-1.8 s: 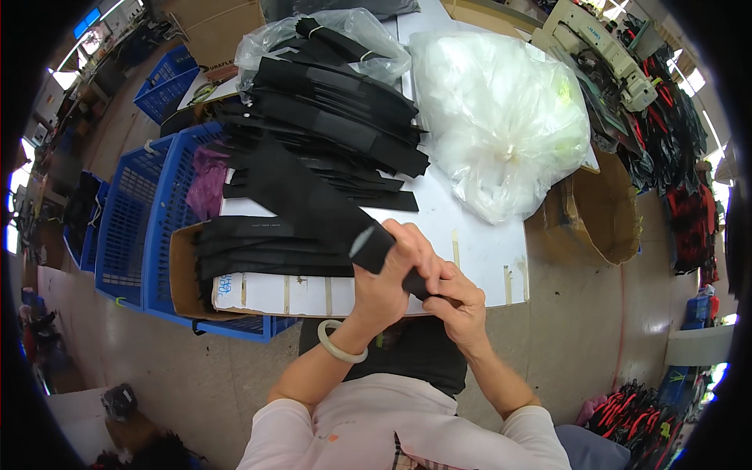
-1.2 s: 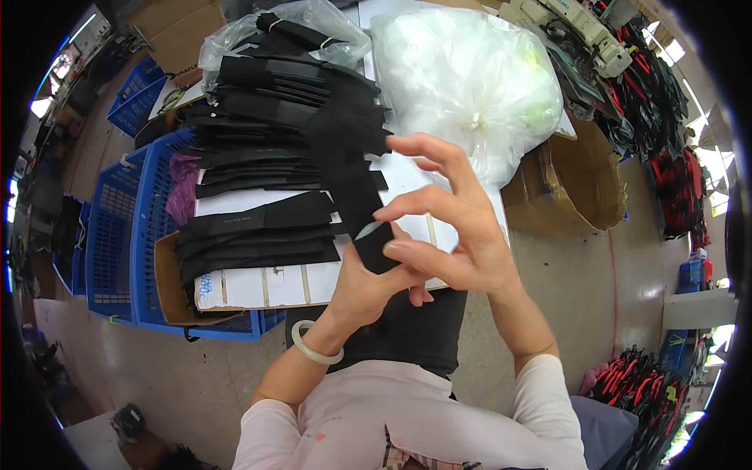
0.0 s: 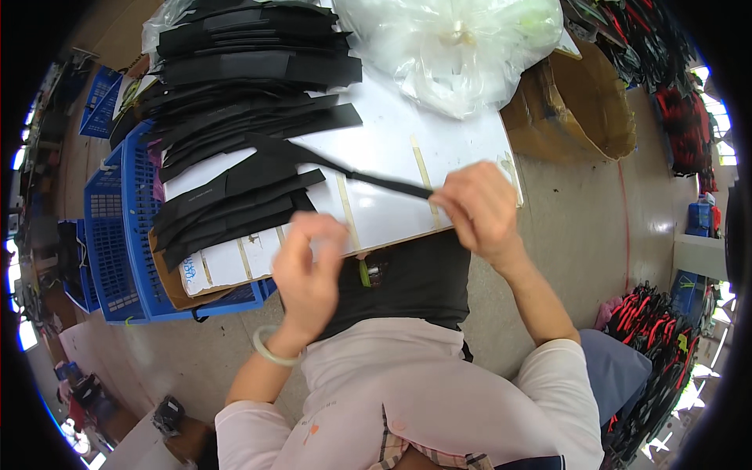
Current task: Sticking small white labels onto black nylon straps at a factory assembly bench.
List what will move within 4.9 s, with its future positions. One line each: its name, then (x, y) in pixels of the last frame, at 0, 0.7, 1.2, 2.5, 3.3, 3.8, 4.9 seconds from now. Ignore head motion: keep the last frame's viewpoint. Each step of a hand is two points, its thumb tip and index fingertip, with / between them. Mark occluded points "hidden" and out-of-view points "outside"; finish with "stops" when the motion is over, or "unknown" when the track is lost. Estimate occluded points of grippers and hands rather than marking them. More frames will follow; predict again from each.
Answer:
black nylon strap: (350, 175) (393, 220) (385, 219) stops
left hand: (335, 238)/(341, 231) (401, 256)/(417, 213) (410, 245)/(422, 211) (406, 243)/(417, 213) (405, 241)/(421, 213) (416, 242)/(424, 213) (425, 239)/(426, 211)
right hand: (437, 196)/(446, 193) (448, 226)/(445, 209) (452, 224)/(448, 207) (449, 227)/(445, 210) (459, 209)/(457, 200) (461, 208)/(457, 198) (311, 239)/(315, 234)

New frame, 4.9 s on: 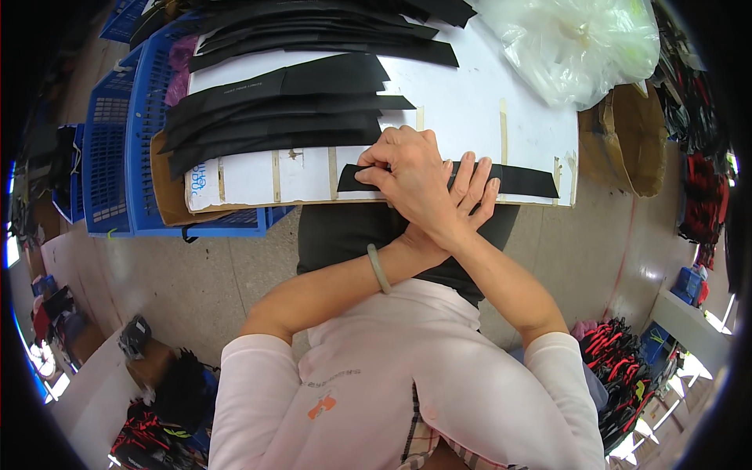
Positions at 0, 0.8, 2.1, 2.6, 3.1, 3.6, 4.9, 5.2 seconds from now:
black nylon strap: (449, 177) (447, 173) (261, 155) (262, 264) hidden hidden hidden hidden
small stack of black nylon straps: (280, 108) (280, 108) (251, 142) (248, 245) (185, 250) (238, 167) (165, 174) (165, 174)
left hand: (478, 208)/(492, 182) (458, 207)/(476, 176) (263, 174)/(266, 163) (245, 241)/(248, 225) (181, 247)/(182, 236) (238, 182)/(248, 188) (336, 7)/(334, 8) (328, 8)/(329, 5)
right hand: (364, 173)/(370, 169) (337, 174)/(348, 168) (261, 130)/(262, 99) (261, 254)/(239, 225) (217, 281)/(183, 246) (304, 183)/(291, 145) outside outside

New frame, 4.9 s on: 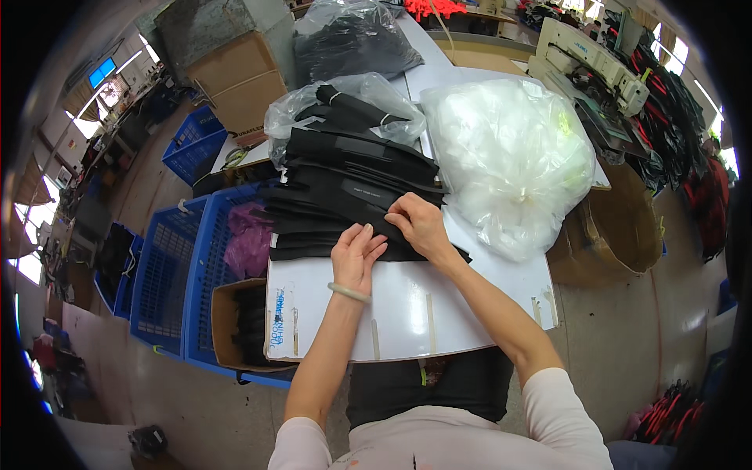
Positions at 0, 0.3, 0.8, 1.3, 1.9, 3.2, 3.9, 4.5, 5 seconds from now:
black nylon strap: (362, 219) (362, 222) (400, 272) (426, 246) (430, 263) (406, 292) (389, 294) (396, 299) (383, 287)
black nylon strap with printed patch: (367, 195) (367, 195) (399, 233) (407, 229) (400, 233) stops
small white label strip: hidden hidden hidden hidden hidden (453, 312) (431, 319) hidden hidden
left hand: (368, 227)/(366, 224) (364, 231)/(364, 226) (390, 240)/(399, 240) (407, 222)/(426, 228) (440, 239)/(437, 266) (403, 258)/(408, 271) (365, 263)/(387, 279) stops
right hand: (390, 216)/(397, 213) (393, 223)/(401, 219) (417, 287)/(425, 292) (443, 291)/(463, 274) (506, 226)/(513, 226) (453, 318)/(459, 314) (439, 335)/(454, 326) (421, 329)/(424, 315) (416, 340)/(413, 317)

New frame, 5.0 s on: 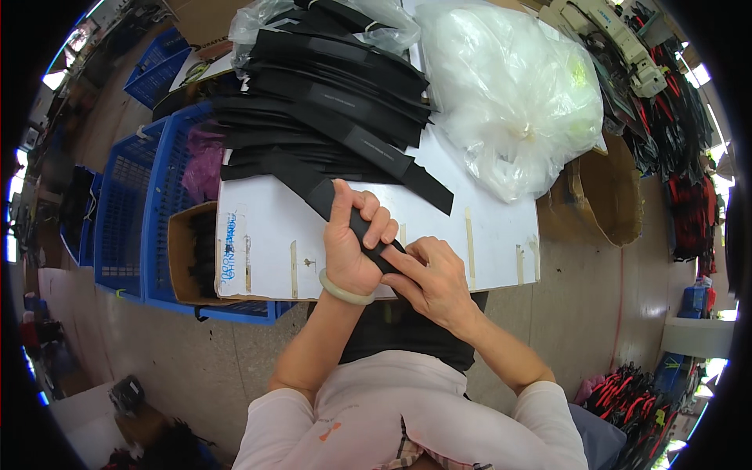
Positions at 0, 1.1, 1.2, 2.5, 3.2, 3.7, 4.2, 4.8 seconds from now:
black nylon strap: (350, 216) (436, 261) (440, 266) (428, 270) stops
left hand: (328, 183)/(355, 208) (439, 318)/(450, 290) (441, 314)/(457, 283) (445, 295)/(462, 274) (440, 296)/(462, 272) (455, 300)/(467, 273) (447, 299)/(464, 274) (450, 300)/(471, 276)
right hand: (386, 282)/(384, 255) (483, 270)/(486, 265) (479, 277)/(481, 270) (478, 290)/(478, 275) (477, 288)/(479, 272) (372, 279)/(368, 257) (354, 276)/(357, 264) (508, 273)/(518, 256)

